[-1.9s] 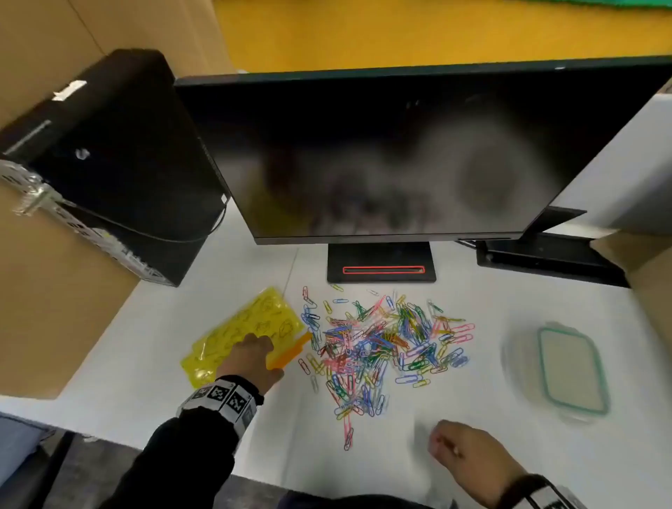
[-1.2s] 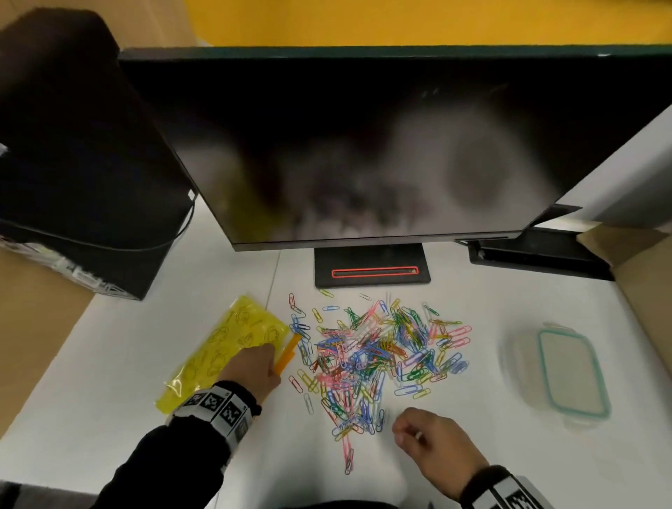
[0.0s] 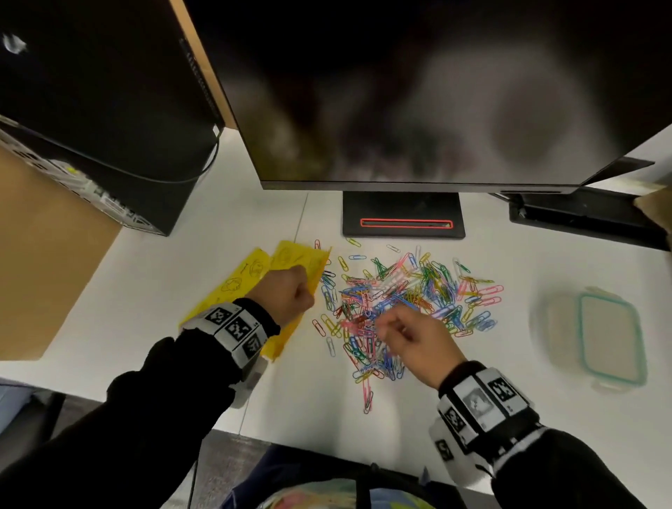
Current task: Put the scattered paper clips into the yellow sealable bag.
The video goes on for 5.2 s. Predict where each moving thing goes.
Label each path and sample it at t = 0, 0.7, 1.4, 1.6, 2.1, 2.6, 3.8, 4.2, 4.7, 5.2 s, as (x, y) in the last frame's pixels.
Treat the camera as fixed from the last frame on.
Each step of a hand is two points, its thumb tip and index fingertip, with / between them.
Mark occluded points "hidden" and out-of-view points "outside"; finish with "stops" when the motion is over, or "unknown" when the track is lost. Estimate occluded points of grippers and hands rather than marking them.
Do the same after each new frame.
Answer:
yellow sealable bag: (289, 281) (332, 239) (358, 244) (377, 263) (391, 264) (380, 253) (401, 272) (395, 264) (402, 268) (408, 275)
bunch of colorful paper clips: (399, 304) (396, 306) (397, 303) (416, 288) (410, 277) (407, 313) (424, 279) (411, 337) (416, 334) (437, 316)
left hand: (306, 293)/(302, 295) (332, 292)/(352, 279) (329, 276)/(355, 261) (360, 289)/(363, 270) (400, 303)/(379, 253) (373, 285)/(369, 256) (402, 313)/(396, 272) (376, 290)/(392, 256) (375, 283)/(399, 261) (411, 311)/(403, 266)
right hand: (379, 330)/(375, 327) (372, 293)/(393, 289) (416, 302)/(406, 288) (424, 295)/(424, 281) (408, 279)/(408, 266) (449, 277)/(449, 261) (427, 287)/(426, 280) (438, 314)/(444, 275) (438, 349)/(422, 323) (440, 306)/(445, 303)

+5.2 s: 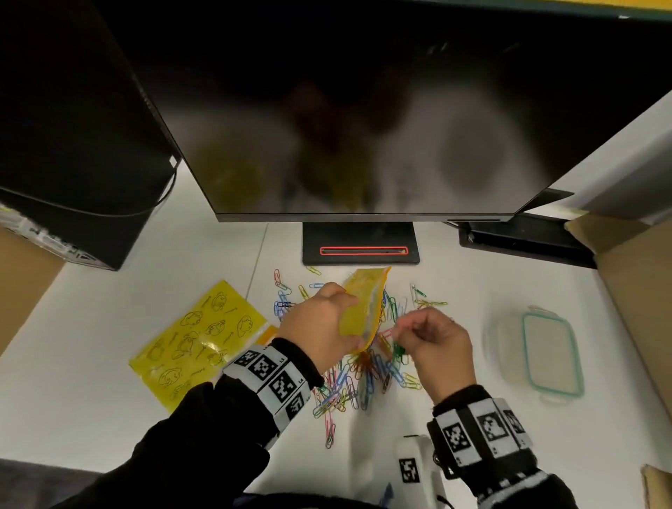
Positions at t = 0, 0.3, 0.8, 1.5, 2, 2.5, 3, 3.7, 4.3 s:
yellow sealable bag: (363, 304) (364, 298) (345, 287) (354, 295) (357, 307) (355, 293) (356, 292) (352, 294) (355, 299)
bunch of colorful paper clips: (391, 344) (365, 323) (370, 362) (384, 345) (361, 299) (353, 361) (353, 361) (361, 353) (388, 319)
left hand: (366, 341)/(358, 295) (361, 338)/(358, 286) (325, 307)/(344, 277) (358, 318)/(354, 281) (360, 330)/(357, 295) (342, 316)/(354, 285) (342, 314)/(355, 278) (344, 315)/(354, 278) (359, 325)/(353, 278)
right hand: (395, 334)/(398, 330) (360, 307)/(371, 305) (367, 384)/(380, 330) (396, 350)/(385, 341) (362, 293)/(362, 279) (401, 289)/(401, 279) (417, 329)/(409, 299) (371, 360)/(365, 330) (389, 328)/(385, 324)

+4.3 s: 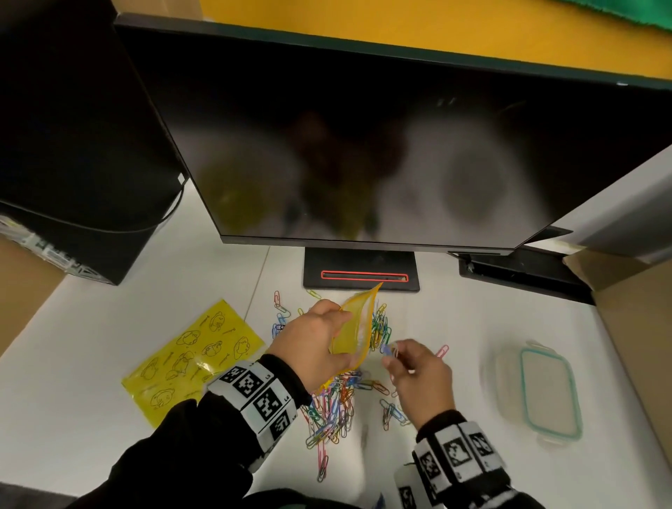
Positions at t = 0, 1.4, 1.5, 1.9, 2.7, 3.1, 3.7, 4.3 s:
yellow sealable bag: (355, 329) (354, 329) (354, 333) (353, 346) (338, 343) (347, 348) (343, 339) (304, 302)
bunch of colorful paper clips: (387, 352) (397, 400) (395, 408) (368, 390) (370, 382) (378, 354) (351, 406) (338, 368)
left hand: (358, 356)/(353, 307) (344, 353)/(352, 311) (345, 359)/(353, 316) (348, 371)/(354, 330) (335, 373)/(339, 335) (363, 386)/(363, 353) (343, 366)/(346, 325) (292, 316)/(305, 282)
right hand: (387, 358)/(384, 354) (404, 407)/(403, 382) (394, 426)/(401, 389) (364, 399)/(375, 366) (385, 383)/(376, 376) (375, 359)/(377, 359) (368, 346)/(361, 325) (341, 478)/(298, 443)

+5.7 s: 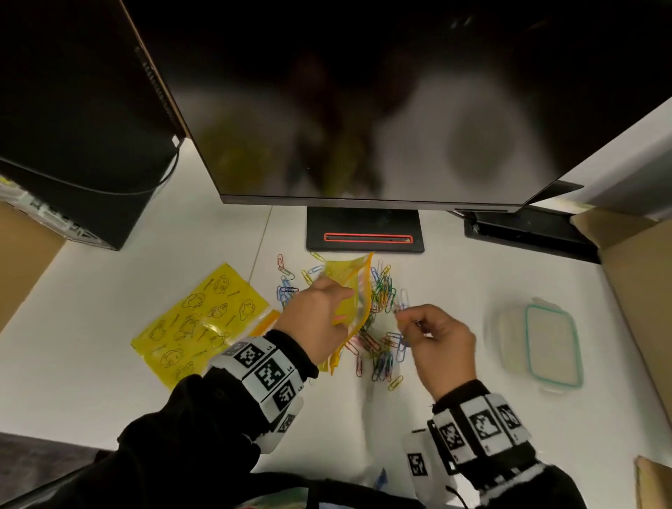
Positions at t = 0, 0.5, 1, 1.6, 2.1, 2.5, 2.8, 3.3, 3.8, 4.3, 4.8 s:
bunch of colorful paper clips: (397, 319) (357, 300) (374, 342) (381, 322) (390, 307) (352, 308) (375, 343) (371, 338) (373, 338) (372, 355) (370, 344)
left hand: (344, 322)/(354, 287) (347, 321)/(348, 272) (343, 317)/(350, 268) (337, 322)/(346, 272) (351, 323)/(358, 277) (358, 323)/(355, 274) (342, 318)/(347, 271) (344, 321)/(350, 274) (344, 318)/(349, 272) (358, 313)/(355, 271) (341, 316)/(349, 270)
right hand: (403, 326)/(396, 320) (359, 299)/(352, 292) (395, 288)/(386, 272) (409, 319)/(388, 305) (392, 305)/(393, 305) (357, 310)/(350, 285) (418, 345)/(425, 311) (369, 356)/(377, 318) (386, 337)/(374, 333) (361, 299)/(362, 282) (374, 368)/(381, 342)

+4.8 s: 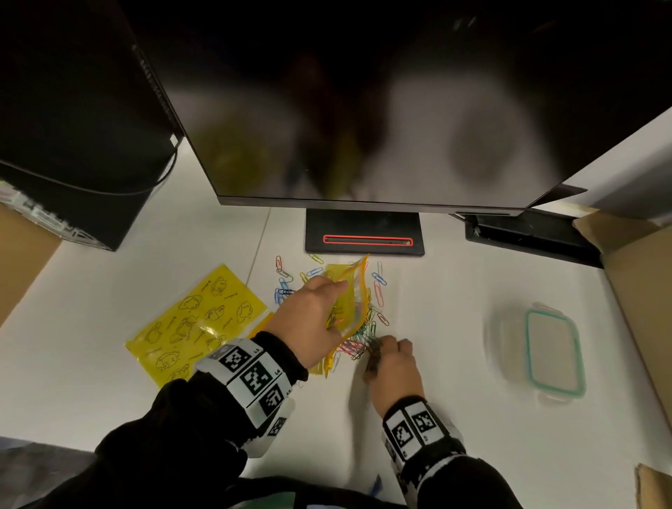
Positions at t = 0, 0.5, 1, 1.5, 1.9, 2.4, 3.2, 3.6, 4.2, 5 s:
yellow sealable bag: (348, 301) (346, 304) (348, 305) (348, 304) (352, 307) (325, 283) (346, 306) (343, 307) (329, 304) (334, 301)
bunch of colorful paper clips: (369, 348) (361, 339) (378, 345) (353, 314) (362, 351) (346, 329) (403, 322) (356, 306) (356, 350) (356, 341)
left hand: (339, 321)/(347, 273) (338, 324)/(347, 276) (342, 324)/(352, 279) (354, 327)/(358, 284) (341, 326)/(350, 277) (302, 299)/(322, 258) (335, 324)/(346, 279) (347, 333)/(350, 284) (319, 326)/(328, 273) (323, 319)/(336, 271)
right hand: (372, 372)/(379, 346) (375, 348)/(367, 330) (396, 350)/(387, 345) (351, 311)/(349, 299) (366, 343)/(385, 312) (360, 344)/(356, 322) (402, 326)/(397, 326) (356, 303)/(354, 308) (399, 294)/(396, 275) (370, 326)/(358, 305)

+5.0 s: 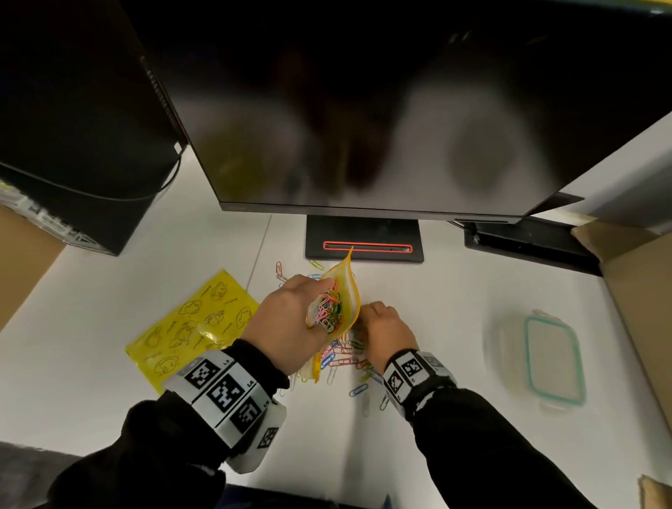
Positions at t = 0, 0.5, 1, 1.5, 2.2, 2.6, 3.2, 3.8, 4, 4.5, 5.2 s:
yellow sealable bag: (333, 306) (321, 302) (343, 311) (338, 310) (320, 304) (336, 309) (333, 310) (298, 311) (272, 302) (278, 286) (311, 297)
bunch of colorful paper clips: (355, 346) (347, 338) (392, 312) (363, 369) (340, 347) (358, 353) (344, 304) (328, 352) (315, 345) (313, 346) (331, 352)
left hand: (322, 324)/(335, 276) (311, 316)/(318, 269) (339, 330)/(345, 281) (331, 329)/(337, 281) (311, 320)/(317, 270) (326, 329)/(333, 279) (342, 330)/(344, 280) (280, 325)/(299, 280) (255, 316)/(273, 269) (262, 299)/(273, 255) (298, 307)/(310, 266)
right hand: (369, 332)/(358, 311) (367, 333)/(353, 323) (378, 317)/(376, 310) (387, 313)/(383, 299) (360, 358)/(352, 336) (371, 347)/(364, 342) (341, 307)/(344, 300) (304, 287)/(299, 264) (303, 314)/(284, 271) (349, 338)/(312, 307) (352, 345)/(340, 336)

